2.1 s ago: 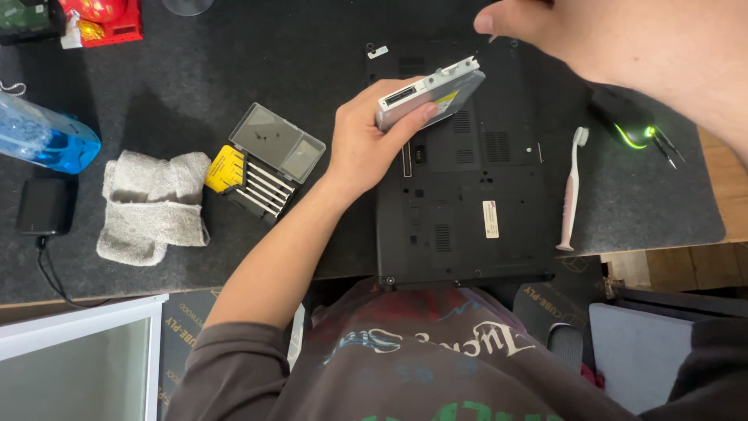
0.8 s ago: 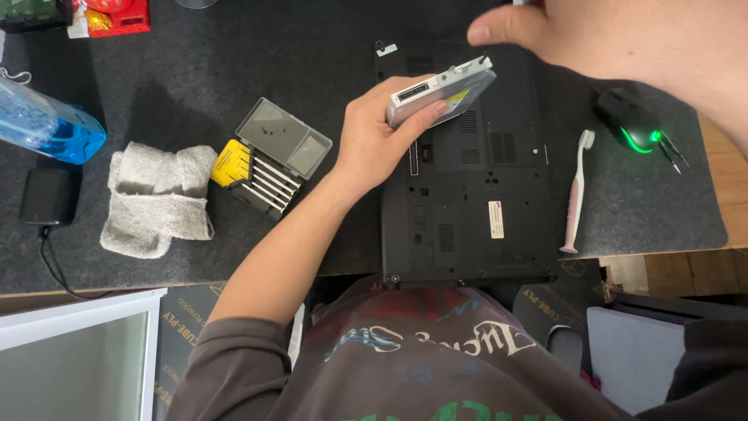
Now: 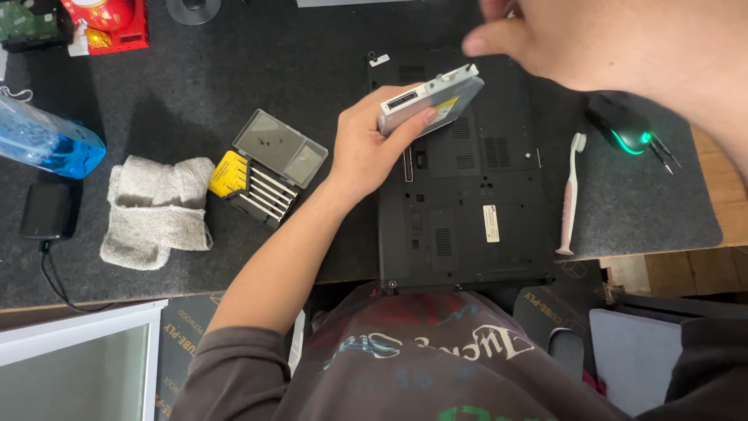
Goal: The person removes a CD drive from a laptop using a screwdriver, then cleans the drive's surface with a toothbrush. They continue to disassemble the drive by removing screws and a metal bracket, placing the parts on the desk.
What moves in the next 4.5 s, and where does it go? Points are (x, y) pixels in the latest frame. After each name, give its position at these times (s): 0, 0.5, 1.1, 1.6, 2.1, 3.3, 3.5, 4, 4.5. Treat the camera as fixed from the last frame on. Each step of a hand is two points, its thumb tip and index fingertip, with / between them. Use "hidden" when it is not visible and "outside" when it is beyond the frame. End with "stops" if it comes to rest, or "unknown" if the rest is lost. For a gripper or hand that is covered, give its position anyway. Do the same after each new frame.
silver laptop CD drive: (435, 102) (434, 102) (436, 102) (436, 101) (437, 100) (430, 110) (393, 107) (271, 89) (268, 89)
thin silver precision screwdriver: hidden hidden (489, 44) hidden hidden hidden hidden (536, 128) (536, 128)
small metal bracket: (451, 77) (450, 76) (452, 77) (453, 76) (453, 74) (456, 90) (420, 87) (282, 57) (283, 59)
left hand: (429, 114)/(429, 93) (428, 113)/(427, 92) (430, 114)/(429, 93) (431, 113)/(430, 93) (430, 113)/(430, 91) (436, 122)/(442, 95) (401, 119)/(402, 90) (274, 95)/(266, 76) (271, 96)/(270, 78)
right hand: (469, 42)/(514, 35) (459, 37)/(518, 40) (477, 27)/(525, 41) (485, 32)/(515, 44) unknown

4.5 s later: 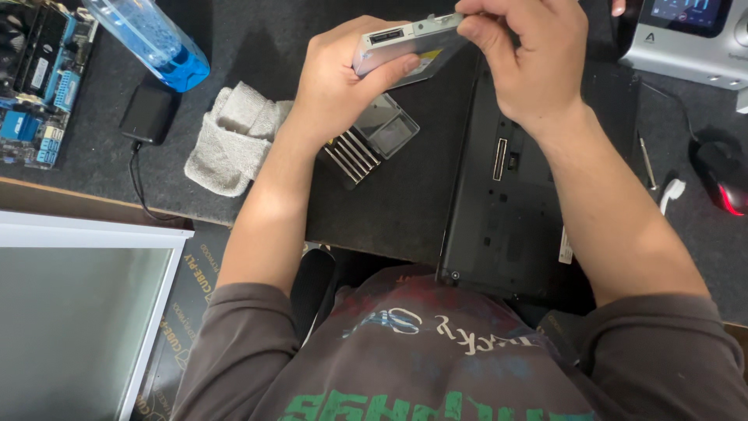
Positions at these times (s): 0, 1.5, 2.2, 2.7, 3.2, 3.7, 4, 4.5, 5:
silver laptop CD drive: (411, 49) (352, 61) (354, 59) (355, 57) (355, 54) (359, 61) (362, 64) (370, 64) (378, 69)
small metal bracket: (438, 22) (383, 59) (385, 55) (384, 54) (380, 64) (387, 68) hidden hidden hidden
left hand: (413, 57)/(416, 39) (362, 73)/(367, 55) (361, 67)/(363, 45) (358, 68)/(361, 47) (354, 67)/(358, 41) (367, 66)/(374, 44) (371, 59)/(379, 51) (367, 56)/(383, 45) (374, 66)/(388, 55)
right hand: (468, 11)/(465, 12) (406, 58)/(406, 59) (410, 61)/(403, 51) (397, 57)/(398, 47) (387, 85)/(391, 83) (397, 62)/(394, 60) (395, 68)/(394, 66) (409, 58)/(406, 65) (419, 68)/(418, 68)

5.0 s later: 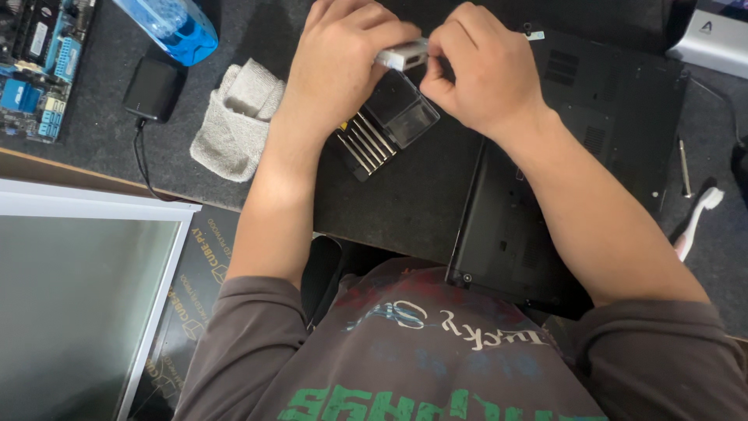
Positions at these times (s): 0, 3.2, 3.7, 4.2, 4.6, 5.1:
silver laptop CD drive: (400, 54) hidden hidden (395, 26) (373, 17) (447, 47)
small metal bracket: hidden hidden hidden (423, 46) (418, 27) (462, 70)
screwdriver set case with clear lid and yellow card: (381, 123) (388, 62) (410, 77) stops
right hand: (445, 54)/(444, 55) (432, 82)/(439, 67) (424, 171)/(434, 81) (439, 175)/(430, 105) (566, 144)/(565, 93) (650, 242)/(662, 224)

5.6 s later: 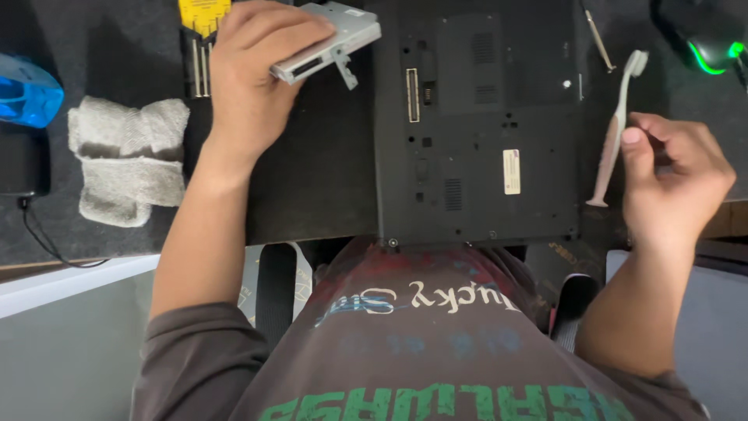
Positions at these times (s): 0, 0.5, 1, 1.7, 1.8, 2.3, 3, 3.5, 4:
silver laptop CD drive: (331, 42) (310, 24) (305, 7) outside (279, 5) outside outside stops
thin silver precision screwdriver: (597, 37) (597, 37) (597, 37) outside outside outside outside outside outside
small metal bracket: (346, 71) (322, 49) (321, 34) (315, 21) (318, 27) (296, 4) (312, 25) stops
left hand: (324, 44)/(328, 29) (318, 26)/(308, 9) (309, 14)/outside (285, 6)/outside (283, 6)/outside outside (263, 6)/outside (254, 5)/outside (243, 10)/outside
right hand: (631, 128)/(635, 120) (640, 419)/(599, 402) (692, 110)/(676, 107) outside outside outside outside outside outside/(360, 2)

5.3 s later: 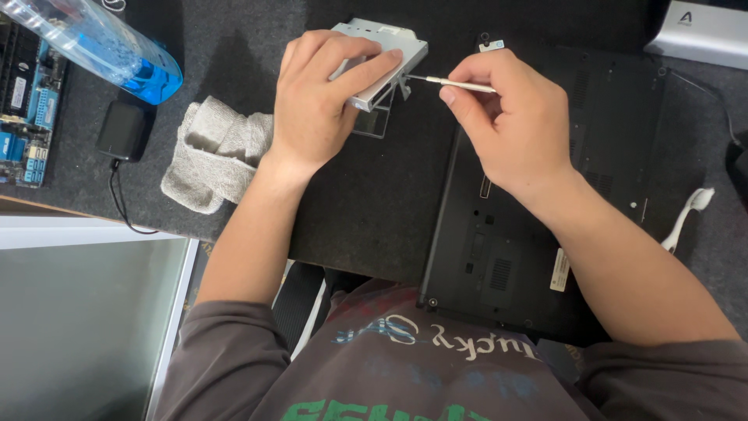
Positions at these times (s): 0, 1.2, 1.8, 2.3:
silver laptop CD drive: (376, 58) (368, 55) (317, 209) (285, 193)
thin silver precision screwdriver: (458, 84) (434, 117) (437, 106) (441, 107)
small metal bracket: (404, 88) (403, 151) stops
left hand: (349, 64)/(393, 56) (343, 59)/(385, 48) (318, 218)/(345, 226) (295, 237)/(312, 215)
right hand: (448, 88)/(453, 86) (423, 113)/(428, 110) (431, 100)/(435, 97) (436, 101)/(436, 95)

